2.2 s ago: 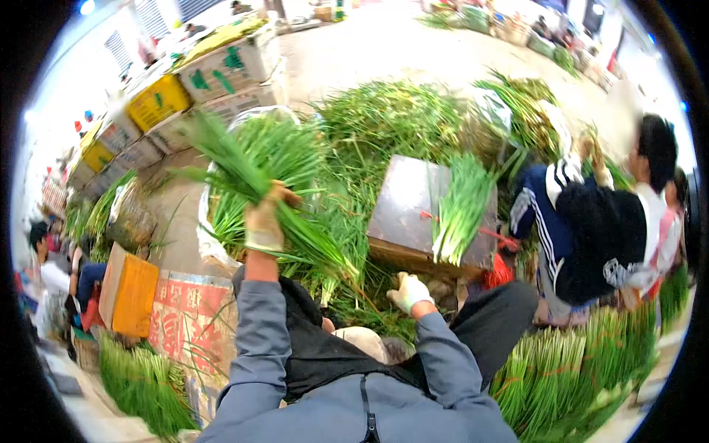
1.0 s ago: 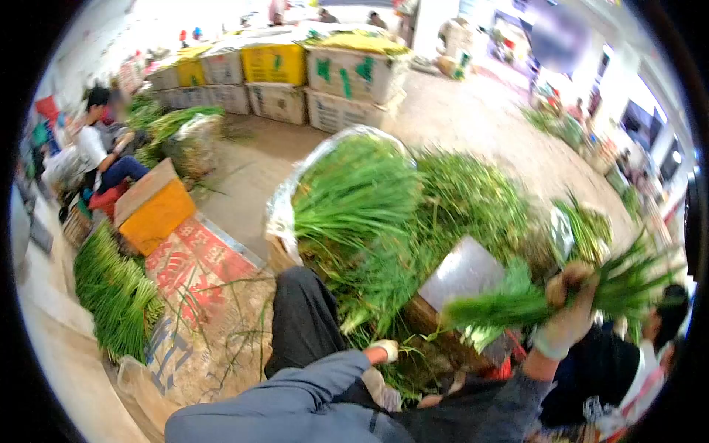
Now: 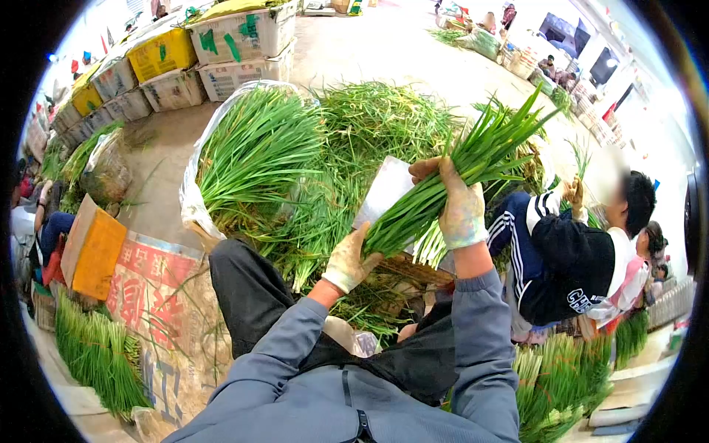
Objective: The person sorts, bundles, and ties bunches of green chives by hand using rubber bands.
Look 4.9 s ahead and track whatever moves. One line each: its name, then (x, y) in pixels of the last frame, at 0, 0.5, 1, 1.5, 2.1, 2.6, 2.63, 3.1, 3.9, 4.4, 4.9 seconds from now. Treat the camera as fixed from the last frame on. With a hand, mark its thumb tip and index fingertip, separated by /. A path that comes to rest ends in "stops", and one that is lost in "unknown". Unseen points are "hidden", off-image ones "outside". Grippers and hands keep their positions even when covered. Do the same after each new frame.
bunch of green chives: (449, 179) (460, 191) (482, 200) (398, 196) (286, 189) (281, 192) (281, 192) (282, 192) (272, 200) (281, 198) (279, 200)
left hand: (379, 254)/(367, 226) (363, 248)/(355, 230) (342, 282)/(339, 275) (403, 246)/(401, 227) (284, 170)/(283, 165) (285, 176)/(284, 169) (282, 175)/(281, 168) (277, 174)/(277, 168) (253, 181)/(262, 178) (260, 180)/(270, 178) (258, 179)/(269, 177)
right hand: (448, 157)/(427, 166) (472, 156)/(455, 166) (521, 157)/(499, 168) (401, 176)/(397, 167) (378, 266)/(378, 266) (388, 217)/(385, 219) (397, 218)/(394, 219) (366, 236)/(365, 233) (398, 225)/(393, 226) (353, 222)/(357, 212) (378, 211)/(375, 209)

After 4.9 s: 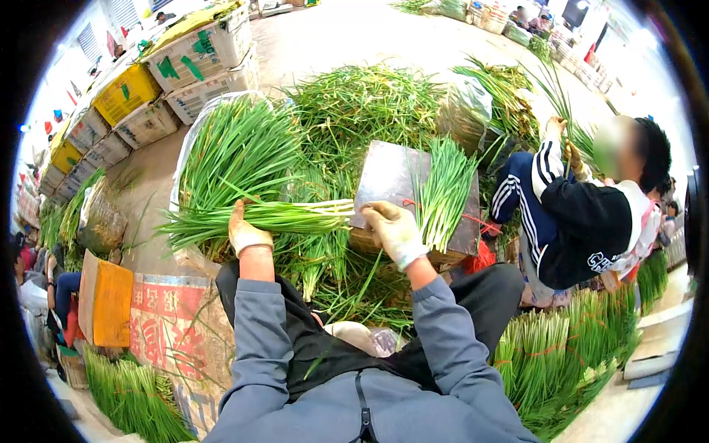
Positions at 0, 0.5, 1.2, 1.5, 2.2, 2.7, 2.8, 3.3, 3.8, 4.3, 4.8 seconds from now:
bunch of green chives: (263, 218) (253, 220) (267, 219) (256, 218) (265, 220) (262, 217) (266, 216) (259, 216) (256, 221) (257, 222) (275, 209)
stripped chive leaves: (368, 279) (361, 291) (334, 295) (383, 284) (334, 294) (358, 298) (330, 301) (362, 299) (379, 256) hidden hidden
left hand: (236, 203)/(246, 197) (243, 201)/(242, 200) (239, 205)/(250, 199) (225, 207)/(235, 199) (237, 206)/(246, 200) (233, 206)/(244, 198) (235, 206)/(247, 197) (224, 208)/(235, 199) (217, 209)/(228, 203) (227, 206)/(231, 190) (265, 197)/(273, 172)
right hand: (366, 211)/(363, 209) (342, 230)/(341, 223) (342, 226)/(341, 231) (422, 208)/(418, 214) (344, 217)/(343, 213) (343, 234)/(341, 237) (328, 235)/(327, 237) (377, 239)/(376, 239) (436, 197)/(434, 197) (422, 74)/(435, 64) (319, 278)/(327, 228)

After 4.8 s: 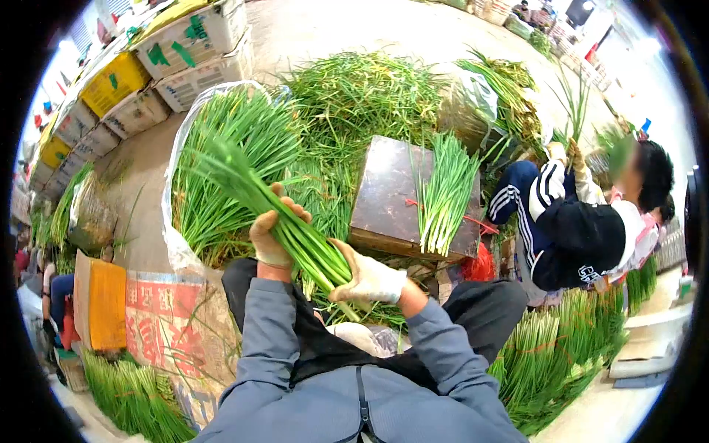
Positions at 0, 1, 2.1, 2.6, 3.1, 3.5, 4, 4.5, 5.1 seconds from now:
bunch of green chives: (282, 225) (395, 213) (391, 214) (380, 217) (379, 213) (379, 211) (383, 211) (382, 209) (378, 205)
left hand: (272, 214)/(279, 184) (380, 261)/(390, 262) (389, 258)/(394, 260) (382, 256)/(389, 256) (377, 253)/(386, 256) (374, 250)/(385, 253) (380, 259)/(389, 260) (381, 251)/(387, 260) (380, 248)/(386, 251)
right hand: (332, 297)/(336, 241) (403, 258)/(398, 261) (393, 268)/(396, 269) (409, 270)/(411, 262) (390, 265)/(396, 256) (390, 261)/(398, 253) (384, 248)/(390, 250) (390, 251)/(393, 252) (399, 288)/(399, 282)

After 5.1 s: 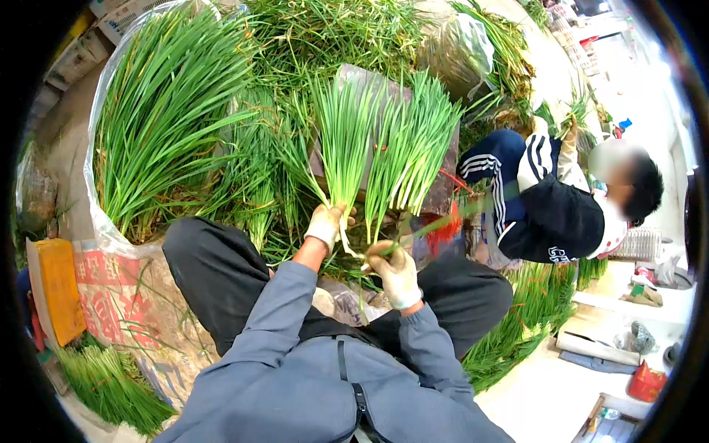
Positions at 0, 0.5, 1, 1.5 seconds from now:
bunch of green chives: (345, 150) (348, 152) (352, 153) (353, 163)
single long chive leaf: (432, 225) (308, 298) (284, 283) (284, 306)
right hand: (370, 261)/(369, 253) (381, 238)/(389, 239) (352, 229)/(361, 226) (344, 216)/(368, 198)

